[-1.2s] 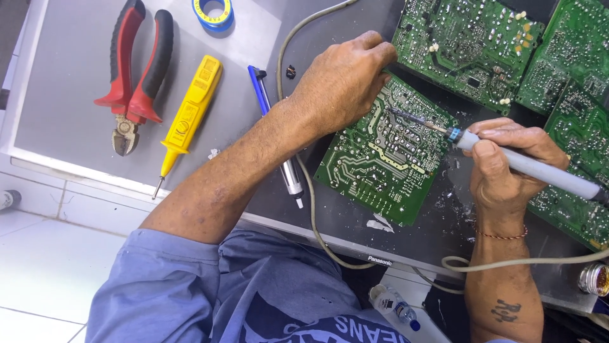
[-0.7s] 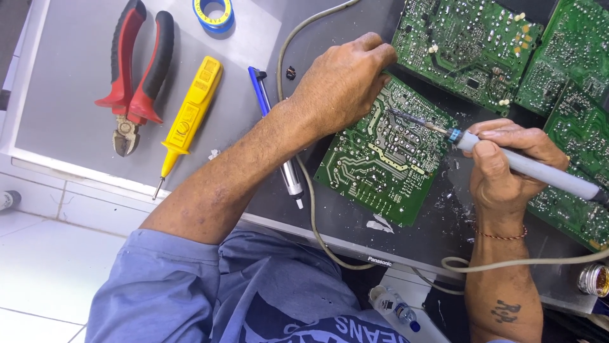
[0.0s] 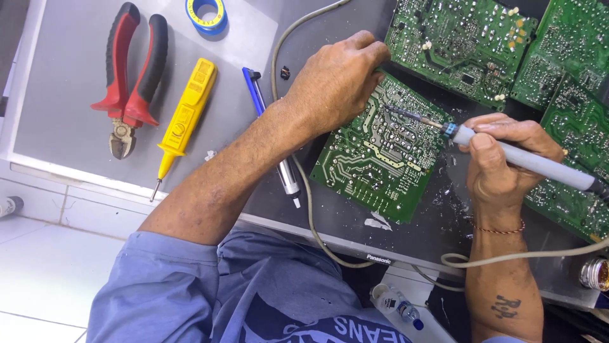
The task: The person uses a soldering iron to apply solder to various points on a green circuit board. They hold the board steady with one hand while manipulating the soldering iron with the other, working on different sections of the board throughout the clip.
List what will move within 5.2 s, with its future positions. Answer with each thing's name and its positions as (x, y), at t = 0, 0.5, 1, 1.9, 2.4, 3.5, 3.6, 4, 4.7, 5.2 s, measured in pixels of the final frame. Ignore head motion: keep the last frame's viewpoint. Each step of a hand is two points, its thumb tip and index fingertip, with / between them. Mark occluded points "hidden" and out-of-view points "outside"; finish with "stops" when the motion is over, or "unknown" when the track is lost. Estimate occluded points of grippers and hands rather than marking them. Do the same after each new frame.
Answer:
grey-handled soldering iron: (497, 150) (496, 149) (497, 148) (544, 150) (606, 136) outside outside outside (560, 144) (508, 151)
left hand: (382, 73)/(384, 60) (384, 74)/(384, 61) (383, 74)/(384, 60) (390, 77)/(391, 60) (427, 94)/(420, 92) (435, 147)/(443, 143) (439, 146)/(443, 144) (439, 151)/(447, 146) (405, 75)/(406, 72) (385, 76)/(393, 72)
right hand: (479, 135)/(485, 134) (479, 136)/(484, 136) (480, 135)/(484, 134) (546, 134)/(546, 144) (606, 128)/outside outside outside outside/(593, 153) (561, 126)/(561, 137) (503, 138)/(504, 141)

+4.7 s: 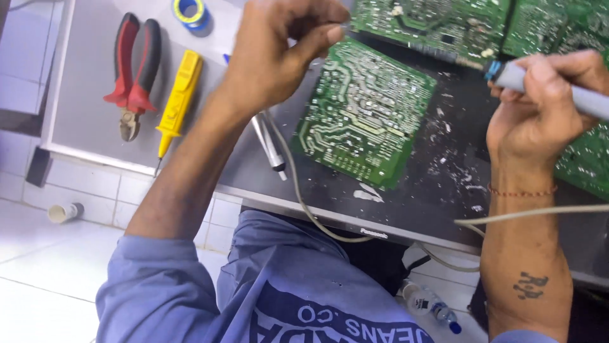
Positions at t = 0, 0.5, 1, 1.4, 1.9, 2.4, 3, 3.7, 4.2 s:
grey-handled soldering iron: (540, 87) (485, 104) (495, 87) (478, 83) (493, 86) (482, 91) (499, 83) (492, 83) (482, 92)
left hand: (343, 30)/(343, 27) (339, 40)/(342, 34) (321, 40)/(341, 31) (335, 37)/(345, 21) (333, 48)/(346, 40) (326, 50)/(341, 47) (315, 53)/(324, 48) (336, 35)/(338, 37) (339, 37)/(324, 38)
right hand: (536, 67)/(540, 79) (478, 91)/(481, 94) (488, 81)/(494, 76) (471, 76)/(479, 71) (487, 75)/(496, 73) (477, 82)/(486, 81) (498, 75)/(492, 73) (493, 72)/(494, 69) (476, 77)/(479, 82)

